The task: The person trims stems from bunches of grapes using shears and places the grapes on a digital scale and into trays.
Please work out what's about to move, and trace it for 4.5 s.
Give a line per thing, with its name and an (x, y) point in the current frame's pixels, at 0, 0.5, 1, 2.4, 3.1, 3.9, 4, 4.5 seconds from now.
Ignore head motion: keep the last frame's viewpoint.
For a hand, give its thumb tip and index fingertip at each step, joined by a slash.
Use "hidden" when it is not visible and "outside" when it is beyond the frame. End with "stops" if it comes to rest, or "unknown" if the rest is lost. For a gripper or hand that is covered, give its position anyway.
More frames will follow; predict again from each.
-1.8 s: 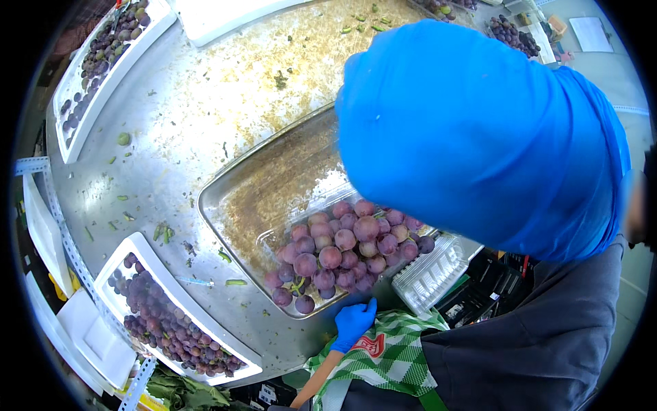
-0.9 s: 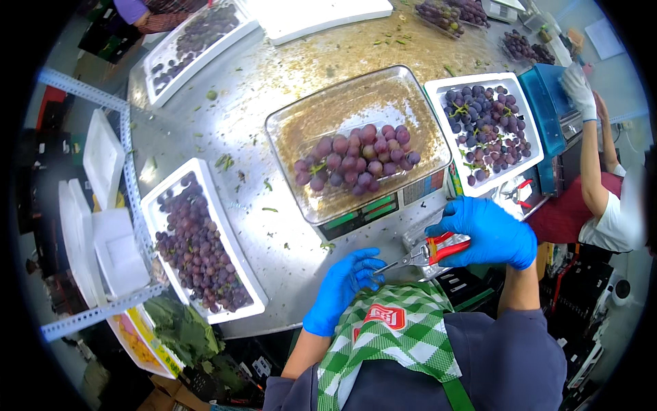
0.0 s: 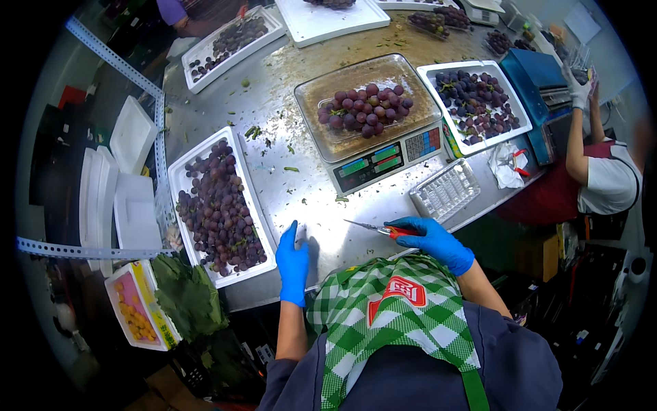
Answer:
red-handled shears: (392, 232) (406, 236) (358, 244) (364, 231) (364, 235) stops
left hand: (304, 240)/(296, 227) (307, 230)/(306, 215) (304, 228)/(302, 223) (219, 247)/(217, 244) (192, 187)/(190, 182) (202, 155)/(203, 157) (203, 167)/(204, 170) (221, 181)/(219, 177)
right hand: (398, 242)/(392, 227) (412, 242)/(401, 238) (363, 257)/(367, 234) (367, 249)/(372, 216) (363, 250)/(375, 221) stops

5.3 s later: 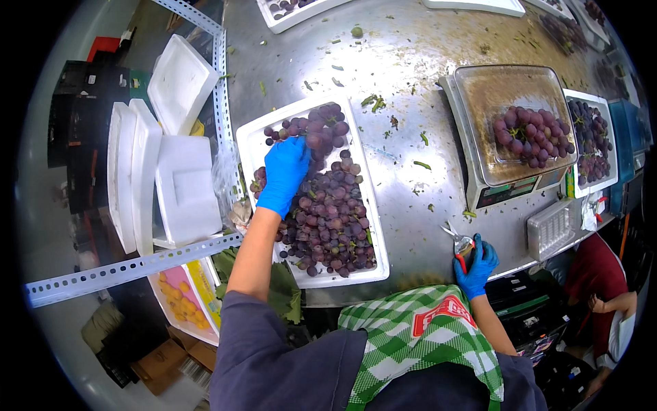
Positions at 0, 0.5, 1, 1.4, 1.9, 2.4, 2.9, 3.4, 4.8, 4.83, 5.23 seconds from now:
medium bunch of purple grapes: (320, 132) (327, 127) (393, 130) (415, 146) (404, 153) (406, 161) (397, 169) (391, 168) (413, 169) stops
left hand: (307, 147)/(305, 143) (310, 138)/(307, 134) (372, 139)/(363, 135) (396, 152)/(386, 151) (386, 161)/(379, 160) (383, 170)/(375, 170) (373, 185)/(368, 186) (368, 195)/(363, 196) (388, 192)/(378, 199) stops
right hand: (458, 260)/(480, 235) (456, 258)/(478, 236) (452, 256)/(476, 235) (451, 257)/(474, 235) (449, 259)/(471, 236) (519, 242)/(534, 219) (580, 159)/(580, 151) (580, 161)/(583, 152) (592, 176)/(591, 171) (592, 175)/(592, 171) (599, 176)/(597, 171)

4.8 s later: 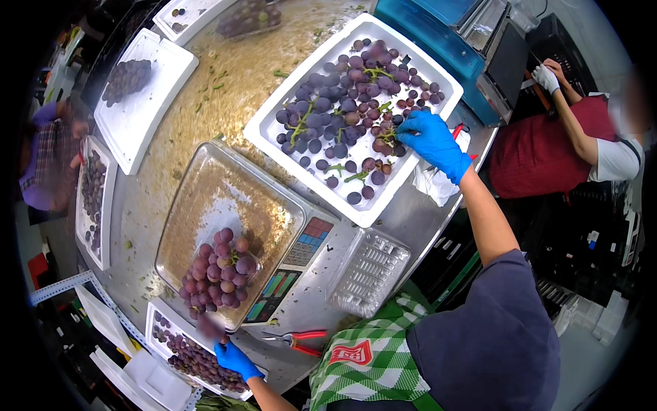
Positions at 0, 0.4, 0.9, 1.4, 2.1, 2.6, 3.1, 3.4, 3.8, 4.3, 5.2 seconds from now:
red-handled shears: (294, 339) (294, 339) (294, 339) (294, 339) (293, 330) (287, 367) (268, 382) (263, 388) (261, 385) (262, 388) (265, 394)
small grape sprig: (388, 142) (388, 141) (362, 244) (313, 366) (268, 373) (253, 384) (241, 398) (239, 401) stops
left hand: (221, 337)/(224, 340) (223, 339)/(223, 341) (261, 355)/(263, 347) (283, 349)/(311, 336) (248, 366)/(260, 354) (234, 377)/(244, 365) (232, 393)/(232, 381) (232, 395)/(230, 386) (231, 394)/(230, 387) (231, 393)/(227, 384) (232, 394)/(225, 384)
right hand: (404, 138)/(400, 132) (408, 137)/(402, 132) (387, 228)/(384, 223) (328, 355)/(323, 353) (319, 338)/(306, 314) (316, 372)/(295, 355) (297, 384)/(269, 370) (290, 389)/(264, 376) (285, 387)/(261, 373) (287, 393)/(268, 376) (288, 397)/(271, 386)

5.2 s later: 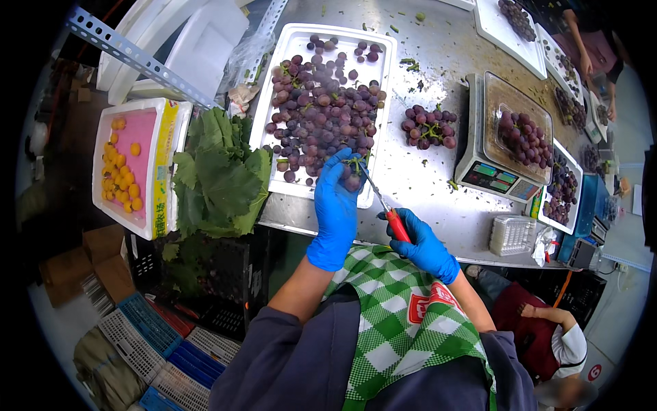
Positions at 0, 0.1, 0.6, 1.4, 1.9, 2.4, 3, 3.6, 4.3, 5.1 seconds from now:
red-handled shears: (390, 214) (389, 212) (389, 212) (387, 219) (388, 217) (386, 219) (388, 218) (391, 218) (403, 202) (422, 200)
small grape sprig: (351, 174) (351, 173) (346, 175) (352, 172) (357, 173) (357, 174) (359, 173) (360, 174) (363, 175) (361, 187)
left hand: (336, 167)/(343, 151) (336, 166)/(344, 150) (329, 163)/(340, 149) (334, 163)/(345, 147) (341, 164)/(350, 150) (345, 167)/(351, 151) (350, 167)/(353, 148) (349, 167)/(352, 149) (354, 164)/(359, 145) (351, 165)/(365, 160)
right hand: (393, 245)/(387, 217) (390, 244)/(385, 216) (390, 241)/(389, 216) (402, 255)/(381, 235) (397, 250)/(382, 237) (396, 254)/(382, 237) (398, 252)/(380, 238) (398, 252)/(383, 238) (407, 242)/(422, 203) (422, 239)/(434, 207)

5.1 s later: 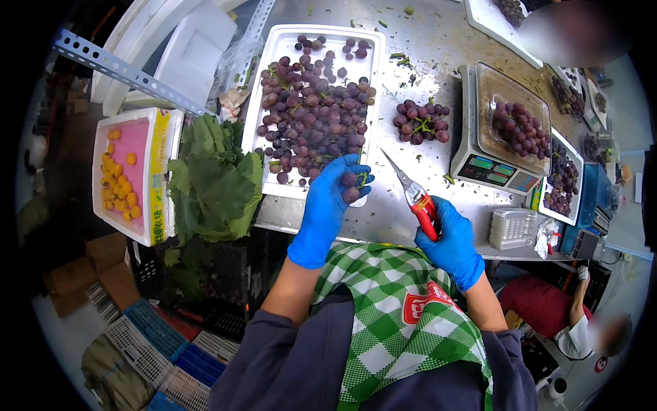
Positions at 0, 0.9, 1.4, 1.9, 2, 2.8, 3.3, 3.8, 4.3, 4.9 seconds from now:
red-handled shears: (416, 196) (416, 218) (424, 216) (424, 208) stops
small grape sprig: (352, 186) (364, 177) (373, 183) (413, 179) (421, 175) (492, 184) (493, 186) (495, 183) (501, 146) (504, 133)
left hand: (341, 164)/(356, 158) (344, 153)/(370, 144) (360, 150)/(392, 143) (395, 144)/(425, 146) (399, 146)/(427, 148) (405, 143)/(403, 123) (475, 188)/(470, 168) (481, 172)/(481, 168) (487, 129)/(486, 136) (478, 125)/(478, 130)
right hand: (417, 237)/(428, 203) (417, 252)/(428, 206) (418, 244)/(439, 212) (419, 224)/(448, 195) (423, 217)/(451, 187) (480, 195)/(471, 172) (470, 196)/(477, 177) (485, 207)/(507, 193) (487, 213)/(494, 202) (482, 200)/(484, 191)

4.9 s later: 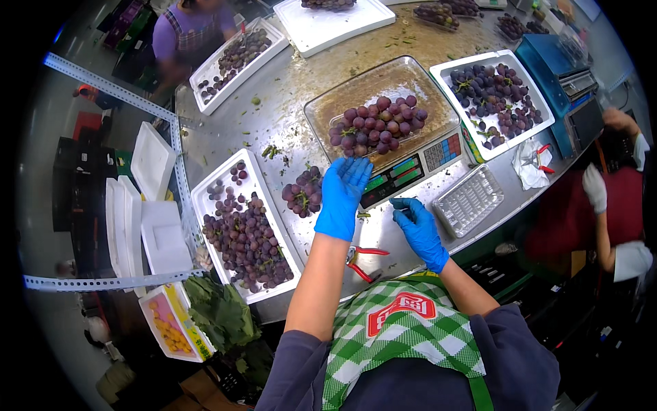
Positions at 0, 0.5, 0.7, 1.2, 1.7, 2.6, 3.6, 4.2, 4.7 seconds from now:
clear plastic tray of grapes: (378, 125) (378, 125) (378, 125) (378, 125) (378, 125) (376, 129) (414, 95) (511, 55) (538, 53)
left hand: (341, 158)/(352, 157) (292, 213)/(302, 203) (275, 252)/(282, 243) (295, 235)/(308, 233) (305, 171)/(309, 164) (333, 162)/(333, 157) (370, 134)/(367, 125) (475, 63)/(472, 62) (517, 55)/(516, 56)
right hand: (396, 214)/(396, 202) (408, 226)/(405, 217) (410, 240)/(406, 232) (419, 251)/(417, 241) (443, 154)/(437, 143) (416, 140)/(408, 134) (454, 109)/(445, 106) (540, 76)/(534, 72) (558, 69)/(558, 68)

